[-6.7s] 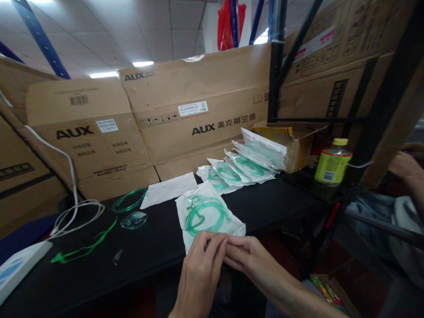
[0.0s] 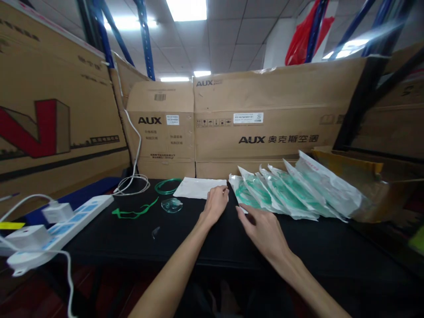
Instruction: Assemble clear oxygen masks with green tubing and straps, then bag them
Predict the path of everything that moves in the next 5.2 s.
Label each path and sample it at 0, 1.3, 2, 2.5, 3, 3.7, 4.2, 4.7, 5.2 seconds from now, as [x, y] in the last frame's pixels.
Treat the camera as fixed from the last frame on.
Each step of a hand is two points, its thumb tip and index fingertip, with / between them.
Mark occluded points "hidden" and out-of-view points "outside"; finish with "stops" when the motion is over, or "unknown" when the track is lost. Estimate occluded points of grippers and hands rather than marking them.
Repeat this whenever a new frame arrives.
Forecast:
clear oxygen mask: [172, 205] [241, 230] [241, 233] [241, 234] [241, 234] [241, 233] [243, 236] stops
small metal nose clip: [156, 232] hidden [229, 222] [229, 231] [229, 228] [227, 223] [230, 226] [233, 227] [233, 222]
left hand: [229, 191]/[230, 190] [229, 219]/[229, 224] [231, 224]/[232, 217] [231, 227]/[232, 223] [232, 227]/[232, 222] [230, 226]/[228, 217] [234, 230]/[234, 222] [235, 226]/[237, 220] [234, 226]/[238, 224]
right hand: [239, 208]/[237, 206] [235, 233]/[233, 227] [236, 238]/[236, 233] [235, 240]/[232, 232] [237, 243]/[233, 233] [235, 240]/[233, 231] [234, 240]/[233, 235] stops

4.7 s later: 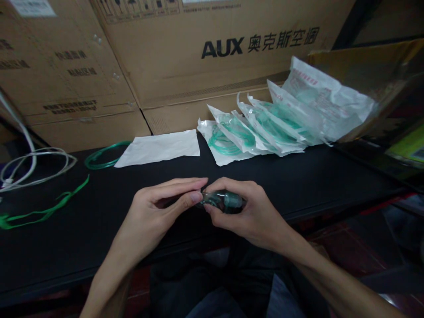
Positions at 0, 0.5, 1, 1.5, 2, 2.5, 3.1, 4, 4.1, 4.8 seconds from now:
clear oxygen mask: [221, 201] [219, 205] [224, 196] [220, 197] [211, 190] [208, 190] [208, 185] [205, 180] stops
small metal nose clip: [201, 195] [202, 188] [202, 181] [203, 179] [195, 175] [202, 176] stops
left hand: [203, 195]/[206, 183] [202, 196]/[209, 190] [204, 185]/[203, 196] [206, 179]/[207, 187] [196, 176]/[197, 183] [201, 175]/[195, 172] [202, 176]/[207, 171] [200, 181]/[205, 174] stops
right hand: [207, 210]/[203, 206] [206, 214]/[200, 210] [210, 199]/[206, 197] [208, 199]/[201, 198] [205, 197]/[204, 179] [204, 194]/[208, 183] [209, 185]/[211, 182] [209, 186]/[206, 176] [208, 187]/[206, 178] [207, 189]/[203, 179]

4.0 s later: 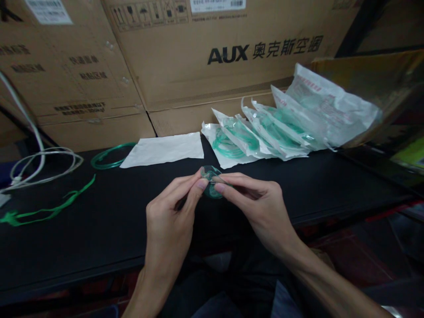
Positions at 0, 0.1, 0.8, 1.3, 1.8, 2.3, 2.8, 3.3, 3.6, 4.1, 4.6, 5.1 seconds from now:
clear oxygen mask: [211, 182] [210, 182] [210, 183] [210, 186] [219, 192] [208, 196] [208, 198] [207, 191] [208, 193] [206, 197] [206, 199] [212, 202]
small metal nose clip: [210, 179] [209, 180] [210, 180] [211, 183] [212, 184] [202, 193] [210, 193] [206, 189] [207, 188] [205, 189] [210, 195] [212, 198]
left hand: [206, 183]/[211, 177] [204, 182]/[211, 179] [204, 184]/[209, 178] [205, 182]/[210, 176] [207, 186]/[207, 184] [186, 177]/[194, 179] [196, 186]/[195, 191] [196, 193]/[194, 198] [198, 193]/[200, 194] [196, 191]/[197, 196] [205, 197]/[211, 196] [203, 198]/[213, 193]
right hand: [215, 189]/[212, 178] [214, 190]/[212, 181] [213, 191]/[209, 181] [215, 189]/[207, 182] [224, 180]/[214, 178] [216, 194]/[204, 175] [216, 185]/[207, 174] [215, 204]/[207, 180] [218, 202]/[207, 184] [220, 204]/[206, 191] [219, 198]/[215, 195] [219, 201]/[217, 207]

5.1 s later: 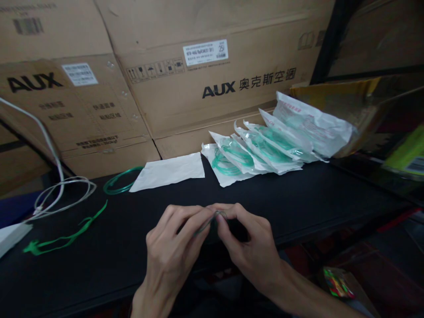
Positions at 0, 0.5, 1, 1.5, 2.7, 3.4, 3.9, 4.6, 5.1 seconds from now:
clear oxygen mask: [212, 222] [213, 223] [208, 223] [214, 215] [208, 203] [213, 196] [215, 202] [214, 207] [213, 208]
green elastic strap: [68, 238] [68, 238] [68, 238] [68, 238] [157, 223] [177, 212] [182, 211] [187, 214] [186, 211]
small metal nose clip: [212, 217] [215, 215] [215, 209] hidden hidden hidden hidden hidden hidden
left hand: [204, 218]/[213, 213] [203, 218]/[212, 216] [207, 216]/[213, 213] [215, 222]/[221, 201] [180, 228]/[175, 219] [197, 215]/[198, 211] [198, 214]/[199, 212] [203, 216]/[204, 216] [204, 217]/[204, 214]
right hand: [218, 220]/[216, 226] [217, 220]/[215, 228] [214, 214]/[214, 225] [205, 218]/[204, 204] [213, 202]/[209, 191] [217, 198]/[217, 186] [212, 208]/[210, 187] [211, 211]/[213, 193] [210, 211]/[211, 191]

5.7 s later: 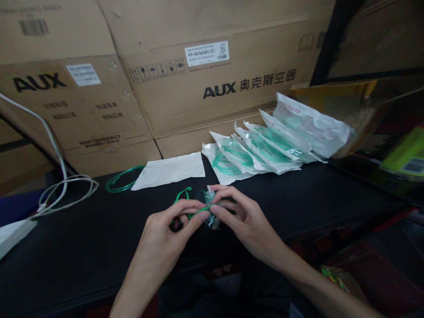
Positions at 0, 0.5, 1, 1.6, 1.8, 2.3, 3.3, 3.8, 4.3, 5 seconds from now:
clear oxygen mask: [211, 208] [212, 210] [209, 214] [198, 212] [197, 207] [209, 208] [212, 215] [210, 215] [210, 202] [210, 205]
green elastic strap: [192, 209] [195, 213] [195, 214] [193, 211] [186, 211] [190, 222] [206, 232] [199, 227] [170, 205] [188, 213]
left hand: [205, 214]/[204, 211] [211, 219]/[208, 198] [205, 218]/[207, 207] [193, 215]/[191, 204] [193, 210]/[190, 201] [192, 208]/[189, 187] [208, 226]/[210, 226] [197, 216]/[200, 223] [151, 188]/[149, 180] [187, 203]/[189, 197]
right hand: [212, 210]/[214, 207] [212, 210]/[214, 214] [215, 208]/[214, 213] [220, 198]/[222, 204] [213, 208]/[213, 195] [209, 211]/[204, 193] [210, 214]/[203, 206] [208, 216]/[201, 206] [207, 213]/[205, 193] [209, 219]/[206, 197]

